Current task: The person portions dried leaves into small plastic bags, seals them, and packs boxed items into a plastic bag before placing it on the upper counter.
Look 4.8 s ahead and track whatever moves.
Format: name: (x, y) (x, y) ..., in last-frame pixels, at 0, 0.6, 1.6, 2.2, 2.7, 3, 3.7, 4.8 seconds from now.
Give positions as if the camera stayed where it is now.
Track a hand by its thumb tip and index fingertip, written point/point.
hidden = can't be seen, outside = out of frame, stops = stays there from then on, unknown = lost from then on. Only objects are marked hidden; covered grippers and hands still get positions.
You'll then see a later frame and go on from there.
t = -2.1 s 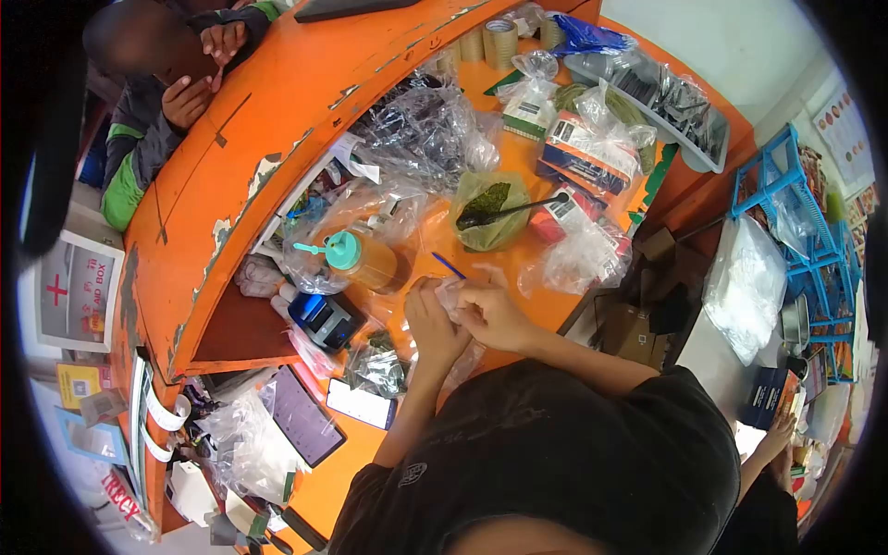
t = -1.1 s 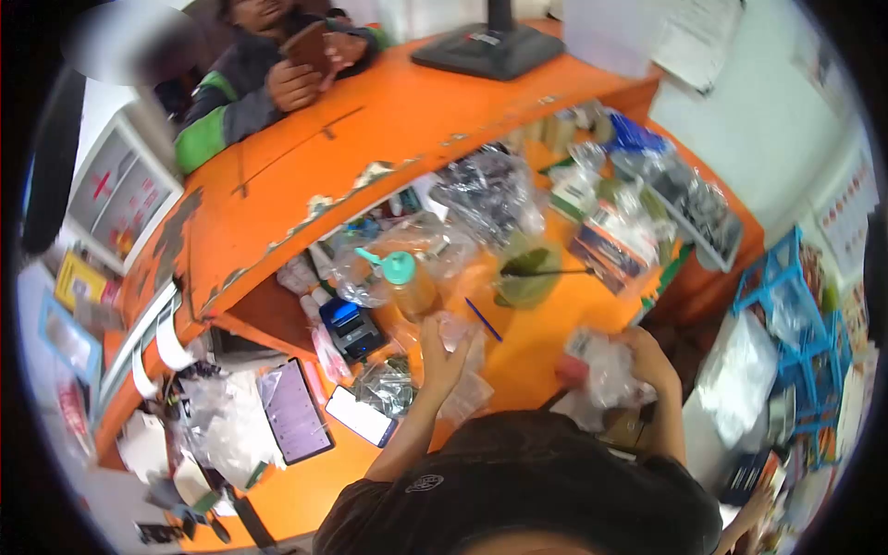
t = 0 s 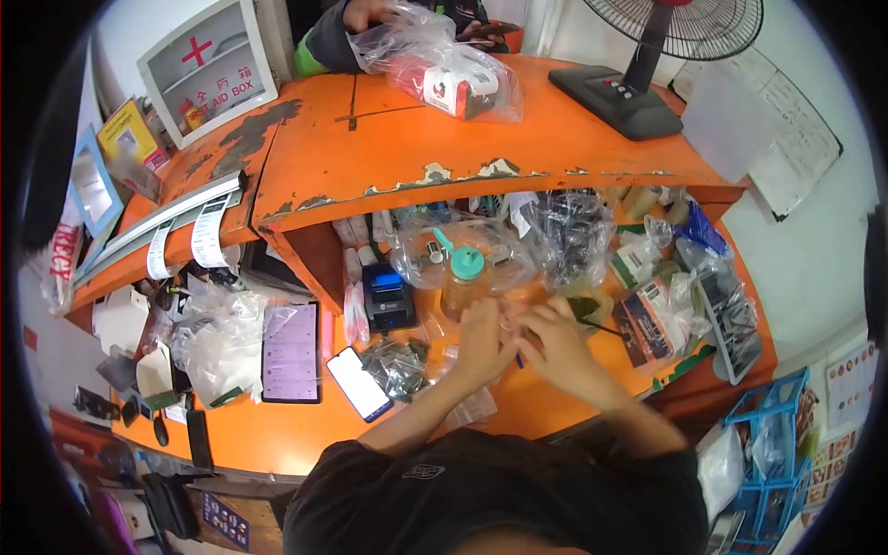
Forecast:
long black spoon: (597, 326) (597, 326) (582, 297) (577, 310) (584, 320) (599, 318) (635, 294) (632, 299)
small clear zip bag: (508, 327) (517, 356) (549, 362) (558, 364) (558, 355) (548, 305) (580, 299) (571, 289)
left hand: (518, 336)/(504, 310) (532, 366)/(525, 342) (555, 368)/(565, 363) (567, 368)/(575, 356) (562, 362)/(573, 356) (561, 310)/(572, 298) (604, 296)/(612, 283) (586, 298)/(589, 275)
right hand: (521, 343)/(521, 329) (585, 335)/(592, 325) (583, 310)/(583, 313) (582, 318)/(579, 318) (587, 323)/(578, 319) (607, 321)/(599, 321) (645, 300)/(637, 299) (642, 306)/(637, 298)

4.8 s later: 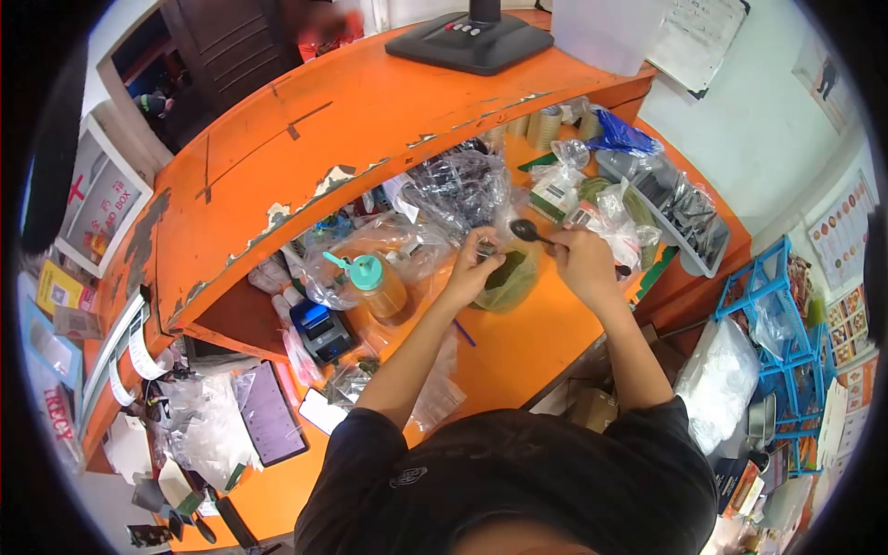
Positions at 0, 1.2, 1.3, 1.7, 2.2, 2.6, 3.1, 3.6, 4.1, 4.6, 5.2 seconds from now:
long black spoon: (549, 241) (522, 283) stops
small clear zip bag: (487, 253) (471, 285) (462, 306) (436, 389) (364, 393) (353, 386) (353, 386) hidden hidden hidden hidden
small clear zip bag: hidden hidden hidden hidden hidden (376, 338) (434, 354) (437, 337) (436, 334) (450, 335) (451, 324)
left hand: (501, 258)/(495, 234) (457, 287)/(456, 278) (450, 307)/(449, 299) (422, 377)/(424, 381) (331, 383)/(308, 379) (375, 345)/(368, 330) (450, 357)/(428, 360) (424, 328)/(425, 328) (423, 328)/(418, 305) (458, 338)/(443, 315) (465, 327)/(442, 306)
right hand: (561, 246)/(553, 240) (485, 294)/(483, 290) (464, 307)/(463, 306) (435, 382)/(439, 382) (387, 358)/(377, 346) (412, 338)/(394, 337) (436, 335)/(427, 341) (449, 327)/(447, 318) (452, 322)/(462, 336) (449, 340)/(452, 330) (525, 276)/(532, 268)

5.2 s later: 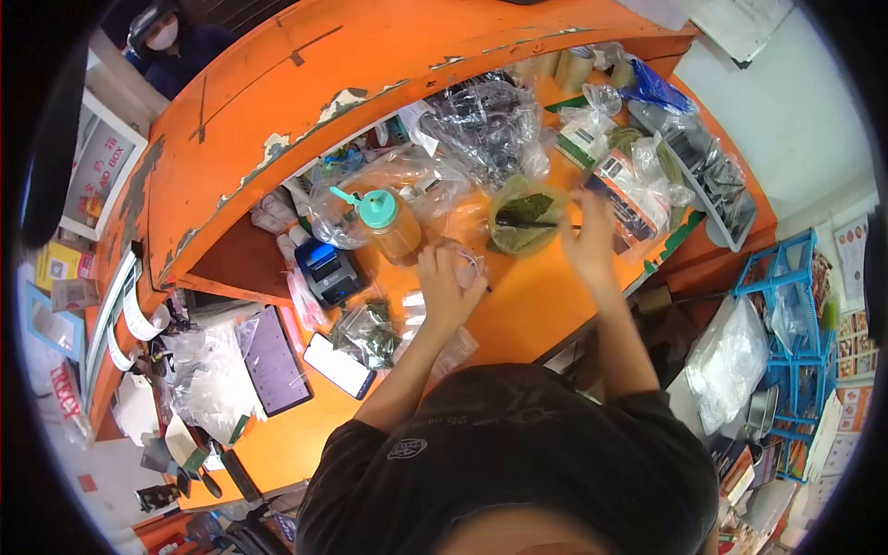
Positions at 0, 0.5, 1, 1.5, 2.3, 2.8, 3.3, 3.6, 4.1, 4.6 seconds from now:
long black spoon: (538, 225) (532, 216) (538, 215) (536, 216) (529, 214) (535, 225) (562, 219) (586, 202) (569, 192) (556, 204)
small clear zip bag: (469, 269) (484, 257) (500, 264) (495, 258) (497, 256) (499, 257) (481, 185) (514, 193) (524, 198) (520, 203)
left hand: (484, 273)/(460, 249) (494, 270)/(481, 242) (509, 280)/(505, 251) (507, 278)/(501, 243) (496, 268)/(494, 240) (496, 272)/(495, 238) (508, 207)/(480, 153) (520, 216)/(523, 173) (534, 208)/(534, 179) (531, 205)/(517, 170)
right hand: (553, 222)/(561, 214) (534, 210)/(537, 209) (548, 219)/(552, 222) (544, 222)/(548, 222) (531, 225)/(529, 224) (529, 233)/(525, 229) (562, 224)/(557, 218) (598, 206)/(589, 202) (582, 197)/(583, 196) (569, 205)/(573, 210)

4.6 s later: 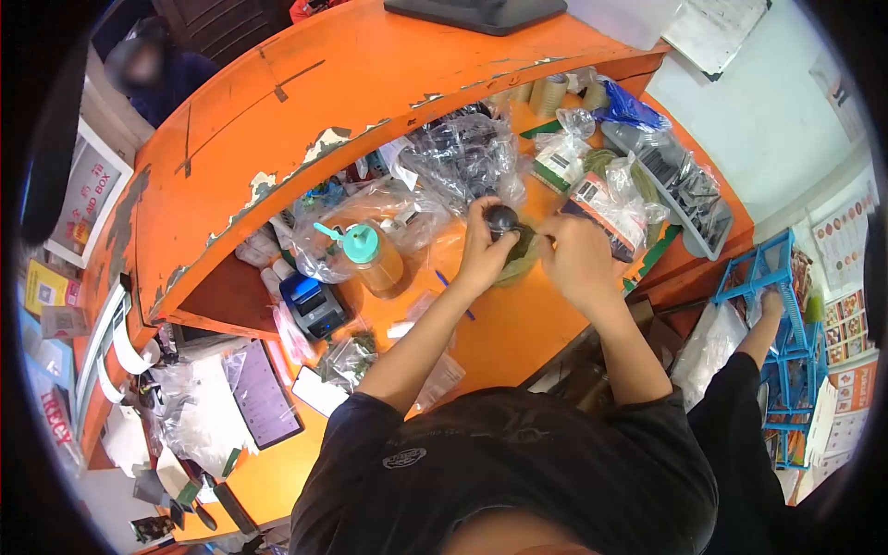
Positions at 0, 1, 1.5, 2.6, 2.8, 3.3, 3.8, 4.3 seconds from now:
long black spoon: (534, 234) (522, 256) (523, 266) (524, 258) (522, 262) (570, 219) (546, 231) (538, 251)
small clear zip bag: (499, 233) (437, 240) (468, 293) (476, 294) (476, 293) (499, 234) (507, 232) (501, 236)
left hand: (510, 235)/(495, 202) (437, 246)/(444, 213) (469, 301)/(472, 267) (473, 300)/(475, 269) (475, 298)/(476, 266) (510, 242)/(506, 210) (516, 239)/(511, 208) (511, 248)/(503, 210)
right hand: (547, 235)/(551, 239) (538, 253)/(552, 244) (528, 277)/(541, 256) (523, 264)/(516, 264) (527, 263)/(517, 258) (594, 234)/(582, 228) (570, 240)/(562, 230) (554, 247)/(548, 246)

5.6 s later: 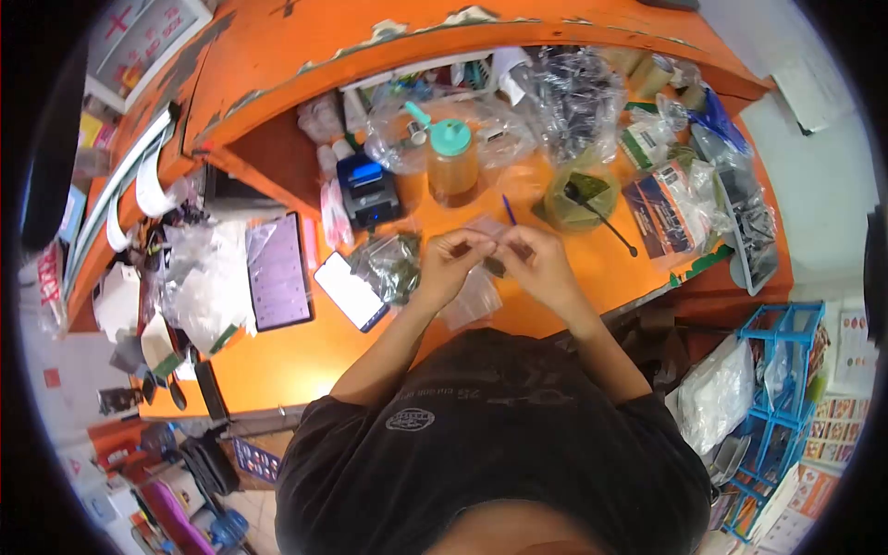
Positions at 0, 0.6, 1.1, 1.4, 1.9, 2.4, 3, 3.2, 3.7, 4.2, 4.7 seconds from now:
long black spoon: (602, 218) (602, 218) (602, 218) (602, 218) (602, 218) (602, 218) (602, 218) (602, 218) (602, 218) (604, 198) (597, 196)
small clear zip bag: (493, 250) (392, 263) (375, 263) (375, 263) hidden hidden hidden hidden hidden hidden hidden
small clear zip bag: hidden hidden (456, 244) (485, 240) (510, 221) (501, 223) (501, 243) (503, 231) (532, 239) (539, 215) (542, 222)
left hand: (491, 246)/(494, 244) (368, 252)/(347, 239) (427, 226)/(428, 210) (439, 220)/(437, 220) (477, 209)/(486, 206) (477, 217)/(474, 227) (504, 273)/(521, 239) (506, 241)/(506, 204) (535, 258)/(528, 216) (550, 230)/(540, 194) (551, 232)/(552, 206)
right hand: (500, 251)/(501, 250) (439, 243)/(436, 227) (463, 234)/(459, 219) (494, 238)/(491, 229) (514, 227)/(508, 221) (523, 221)/(521, 225) (505, 231)/(513, 236) (523, 232)/(529, 222) (552, 247)/(560, 247) (600, 204)/(605, 197) (607, 201)/(606, 203)

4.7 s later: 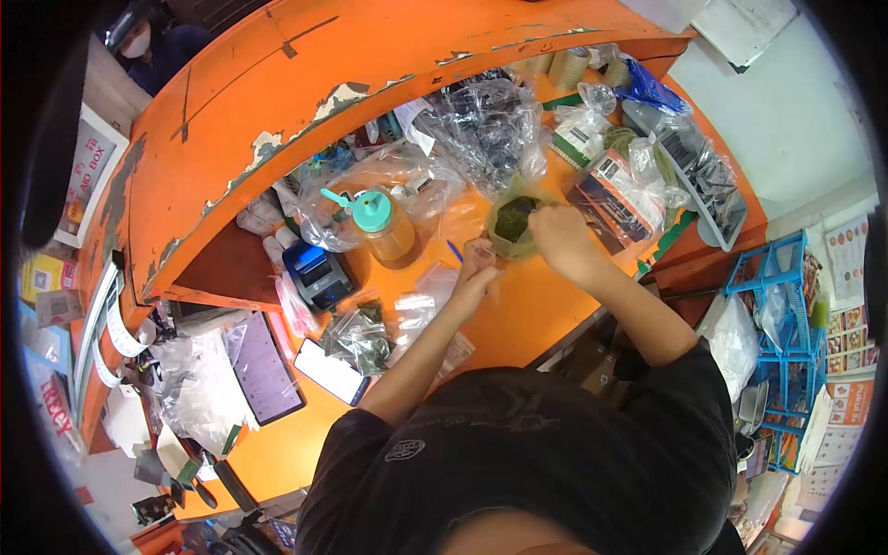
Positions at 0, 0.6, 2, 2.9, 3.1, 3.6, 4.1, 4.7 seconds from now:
long black spoon: (534, 222) (534, 221) (569, 205) (569, 205) (556, 221) (546, 247) stops
small clear zip bag: (486, 265) (493, 263) (529, 206) (509, 200) (516, 202) (506, 205) (439, 268) (411, 311)
left hand: (497, 273)/(491, 246) (500, 273)/(496, 242) (543, 207)/(540, 180) (522, 206)/(516, 176) (532, 207)/(518, 173) (532, 210)/(488, 171) (444, 270)/(416, 231) (404, 302)/(407, 297)
right hand: (544, 225)/(544, 227) (530, 229)/(528, 229) (585, 214)/(580, 205) (583, 216)/(580, 208) (552, 227)/(551, 224) (527, 213)/(524, 205) (466, 258)/(464, 255) (415, 304)/(415, 299)

